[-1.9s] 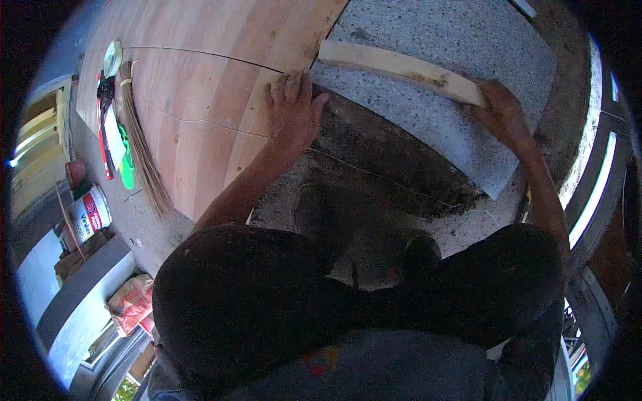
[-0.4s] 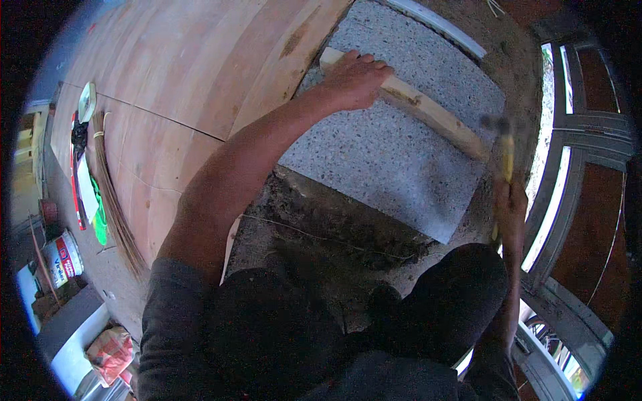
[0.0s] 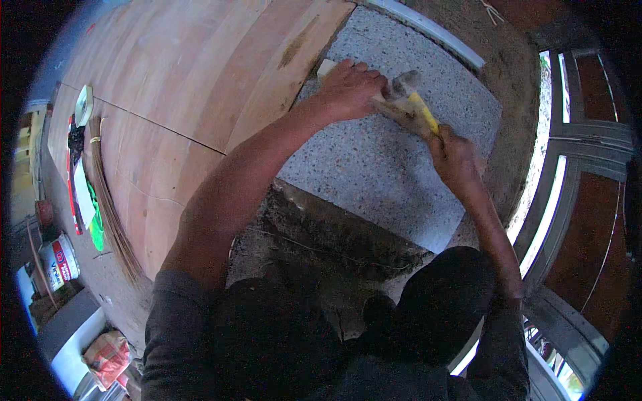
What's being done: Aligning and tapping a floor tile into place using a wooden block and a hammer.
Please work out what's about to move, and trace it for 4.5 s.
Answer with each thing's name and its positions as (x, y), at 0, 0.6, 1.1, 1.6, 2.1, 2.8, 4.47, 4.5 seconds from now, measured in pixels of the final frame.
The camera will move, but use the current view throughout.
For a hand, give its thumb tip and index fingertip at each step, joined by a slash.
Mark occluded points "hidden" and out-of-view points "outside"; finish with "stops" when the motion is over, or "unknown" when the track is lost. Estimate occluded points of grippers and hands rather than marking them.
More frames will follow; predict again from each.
long wooden block: (397, 108) (395, 111) (396, 112) (396, 111) (397, 110) (393, 107) (393, 95) (393, 95)
yellow-handled hammer: (423, 110) (420, 113) (420, 114) (419, 115) (445, 117) (442, 122) (457, 133) (456, 133)
left hand: (369, 108)/(378, 88) (365, 108)/(375, 90) (365, 111)/(376, 87) (365, 109)/(376, 88) (368, 108)/(379, 85) (365, 105)/(379, 82) (296, 190)/(274, 165) (296, 190)/(274, 165)
right hand: (430, 135)/(439, 136) (425, 136)/(434, 137) (423, 138)/(434, 137) (422, 139)/(432, 140) (440, 143)/(449, 145) (444, 150)/(451, 148) (453, 156)/(460, 156) (453, 157)/(460, 156)

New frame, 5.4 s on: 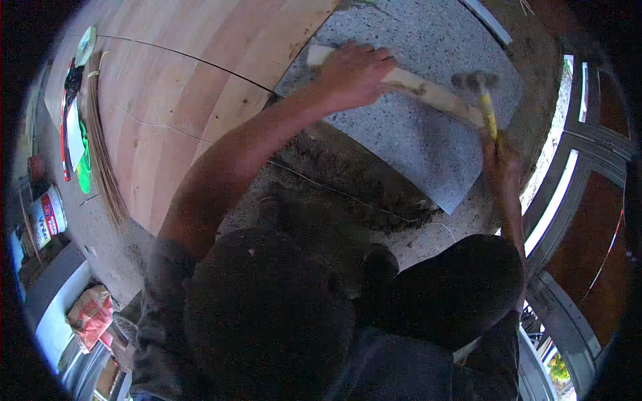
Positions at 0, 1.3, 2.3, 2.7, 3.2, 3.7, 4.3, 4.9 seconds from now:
long wooden block: (409, 84) (407, 66) (409, 68) (405, 67) (398, 69) (398, 69) (415, 64) (425, 65)
yellow-handled hammer: (488, 112) (454, 89) (472, 83) (454, 85) (447, 84) (449, 87) (478, 89) (480, 87)
left hand: (384, 87)/(392, 65) (371, 83)/(367, 60) (372, 83)/(368, 62) (371, 82)/(369, 59) (363, 86)/(360, 65) (362, 86)/(359, 63) (378, 75)/(372, 54) (382, 75)/(379, 53)
right hand: (485, 135)/(490, 136) (452, 112)/(461, 115) (464, 106)/(470, 110) (450, 108)/(458, 106) (446, 108)/(456, 113) (443, 106)/(453, 111) (475, 108)/(480, 117) (479, 110)/(485, 117)

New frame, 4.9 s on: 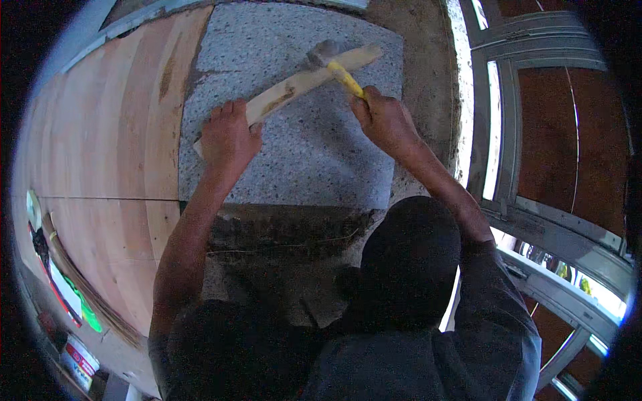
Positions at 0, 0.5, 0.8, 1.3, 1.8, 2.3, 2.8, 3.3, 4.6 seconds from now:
long wooden block: (283, 93) (283, 94) (282, 92) (290, 80) stops
yellow-handled hammer: (344, 77) (334, 88) (338, 74) (335, 88) (342, 91) (329, 89) (408, 90) (409, 96) (440, 123)
left hand: (255, 125)/(240, 109) (254, 129)/(239, 112) (258, 126)/(244, 110) (255, 67)/(247, 42) (225, 25)/(217, 13) (224, 29)/(219, 15) (216, 32)/(213, 16) (219, 31)/(215, 16) (182, 101)/(178, 80)
right hand: (354, 101)/(366, 102) (342, 111)/(354, 107) (340, 98)/(346, 71) (347, 113)/(358, 105) (345, 118)/(358, 113) (331, 119)/(345, 114) (389, 108)/(396, 111) (394, 112)/(401, 114) (430, 134)/(439, 140)

